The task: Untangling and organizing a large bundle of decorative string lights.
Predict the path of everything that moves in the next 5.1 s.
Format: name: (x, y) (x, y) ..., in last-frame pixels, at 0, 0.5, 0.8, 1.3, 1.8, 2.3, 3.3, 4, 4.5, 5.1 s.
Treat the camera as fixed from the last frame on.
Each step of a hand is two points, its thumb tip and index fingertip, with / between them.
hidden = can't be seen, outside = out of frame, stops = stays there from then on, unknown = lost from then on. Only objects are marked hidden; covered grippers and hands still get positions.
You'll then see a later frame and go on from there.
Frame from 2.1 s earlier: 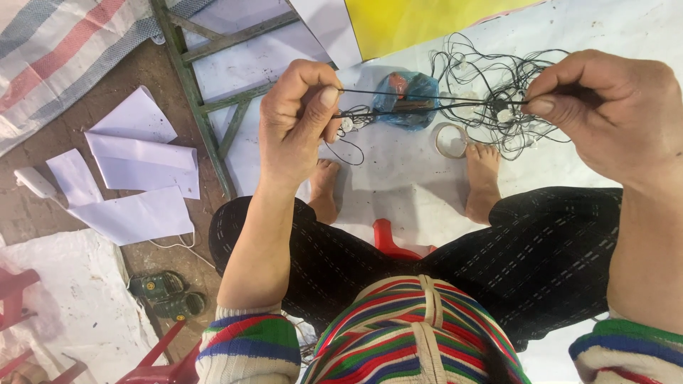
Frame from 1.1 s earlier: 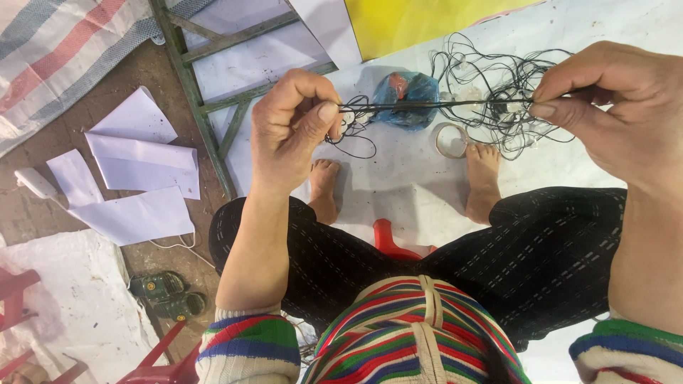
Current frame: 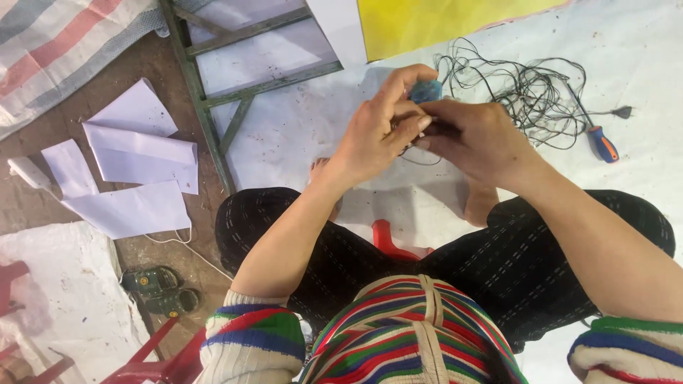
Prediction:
black-wired string lights: (425, 126) (454, 127) (481, 121) (452, 122) (449, 116) (451, 120) (437, 118) (447, 109) (444, 107) (468, 104)
left hand: (427, 118)/(432, 79) (435, 140)/(447, 112) (464, 154)/(462, 129) (441, 129)/(435, 130) (431, 123)/(431, 116) (431, 136)/(423, 137) (428, 126)/(431, 122) (449, 140)/(447, 128) (412, 118)/(396, 126) (404, 124)/(417, 112)
right hand: (422, 140)/(416, 116) (482, 114)/(475, 115) (517, 97)/(515, 89) (470, 141)/(463, 114) (475, 125)/(459, 120) (471, 131)/(465, 125) (439, 145)/(443, 127) (464, 123)/(466, 101) (459, 116)/(471, 102) (515, 85)/(525, 77)

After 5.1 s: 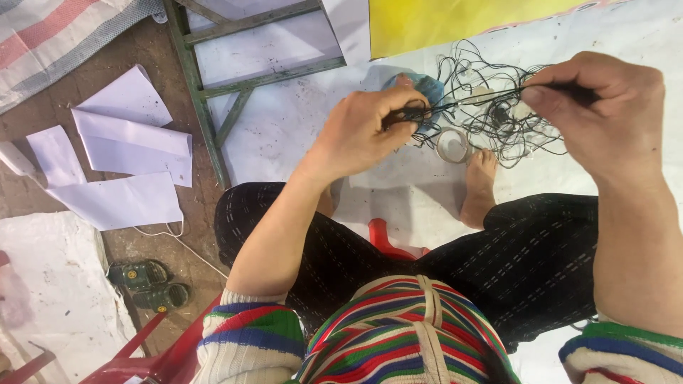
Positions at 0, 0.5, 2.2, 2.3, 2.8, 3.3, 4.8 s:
black-wired string lights: (475, 107) (467, 106) (498, 92) (499, 87) (503, 81) (506, 76) (549, 69)
left hand: (411, 124)/(424, 112) (421, 106)/(417, 109) (361, 71)/(367, 79) (357, 68)/(358, 74) (346, 102)/(341, 103) (385, 82)/(392, 93) (402, 75)/(410, 85)
right hand: (521, 90)/(532, 82) (489, 112)/(497, 101) (638, 47)/(645, 43) (677, 30)/(673, 34) unknown

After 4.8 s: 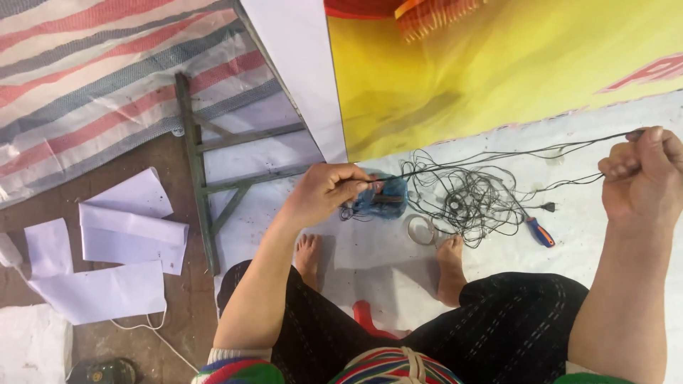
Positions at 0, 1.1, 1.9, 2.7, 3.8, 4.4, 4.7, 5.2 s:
black-wired string lights: (470, 176) (453, 182) (460, 191) (450, 192) (427, 204) (448, 193) (412, 208) (415, 202)
left hand: (365, 182)/(371, 188) (432, 215)/(451, 192) (422, 204)/(429, 200) (407, 199)/(412, 197) (417, 207)/(422, 193) (395, 206)/(400, 211) (404, 208)/(407, 215) (392, 206)/(401, 198)
right hand: (654, 124)/(638, 144) (497, 148)/(490, 157) (514, 168)/(504, 172) (498, 180)/(493, 179) (438, 196)/(432, 202) (578, 141)/(580, 143) (419, 198)/(409, 179) (436, 201)/(436, 202)

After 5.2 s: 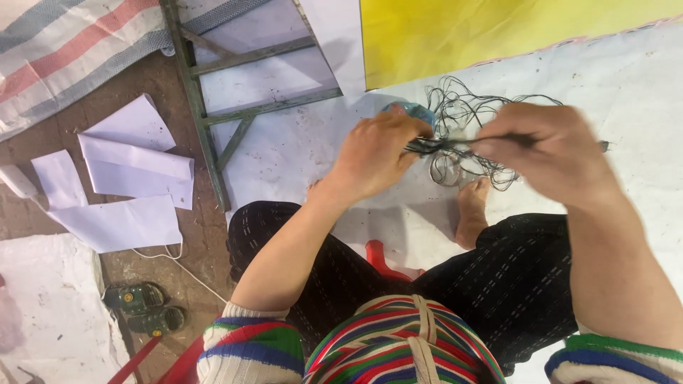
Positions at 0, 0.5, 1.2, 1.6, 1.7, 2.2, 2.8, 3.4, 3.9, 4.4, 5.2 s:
black-wired string lights: (448, 147) (472, 141) (443, 140) (435, 147) (436, 147) (422, 142) (492, 130) (482, 133) (490, 135) (472, 134) (452, 136)
left hand: (420, 150)/(431, 140) (452, 145)/(453, 141) (418, 121)/(423, 129) (425, 127)/(424, 134) (429, 130)/(430, 132) (377, 116)/(378, 121) (97, 97)/(104, 104) (382, 141)/(374, 101) (444, 156)/(450, 118) (399, 121)/(411, 114) (238, 68)/(249, 73)
right hand: (477, 146)/(476, 149) (499, 146)/(496, 137) (470, 125)/(466, 116) (447, 146)/(444, 116) (454, 140)/(448, 127) (464, 147)/(459, 143) (659, 84)/(648, 71) (545, 132)/(537, 113) (571, 141)/(562, 116) (534, 126)/(516, 115) (572, 138)/(508, 126)

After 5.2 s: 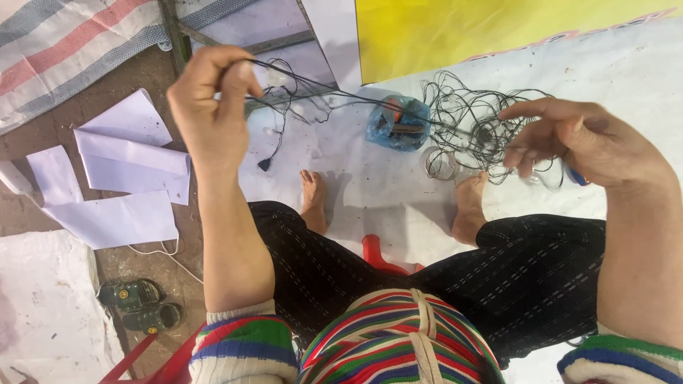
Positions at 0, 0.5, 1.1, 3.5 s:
black-wired string lights: (448, 126) (435, 133) (422, 121) (424, 156)
left hand: (237, 58)/(248, 63) (138, 60)/(149, 65) (41, 95)/(57, 97) (353, 140)/(349, 153)
right hand: (565, 127)/(503, 119) (569, 118)/(481, 125) (532, 131)/(522, 135) (608, 76)/(576, 67)

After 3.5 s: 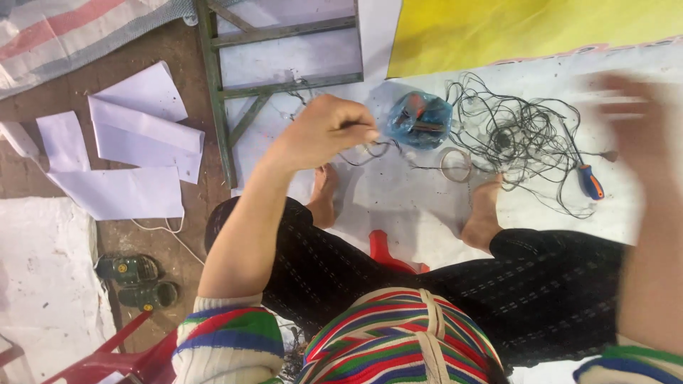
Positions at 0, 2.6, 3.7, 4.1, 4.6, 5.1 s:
black-wired string lights: (448, 155) (450, 141) (466, 129) (450, 113) (445, 125) (445, 126)
left hand: (378, 133)/(372, 146) (373, 135)/(380, 142) (425, 139)/(418, 134) (416, 130)/(403, 124) (426, 126)/(425, 123) (430, 122)/(438, 117)
right hand: (631, 94)/(599, 83) (671, 111)/(645, 109) (542, 108)/(534, 108) (480, 141)/(474, 130) (439, 145)/(450, 130) (457, 138)/(448, 134)

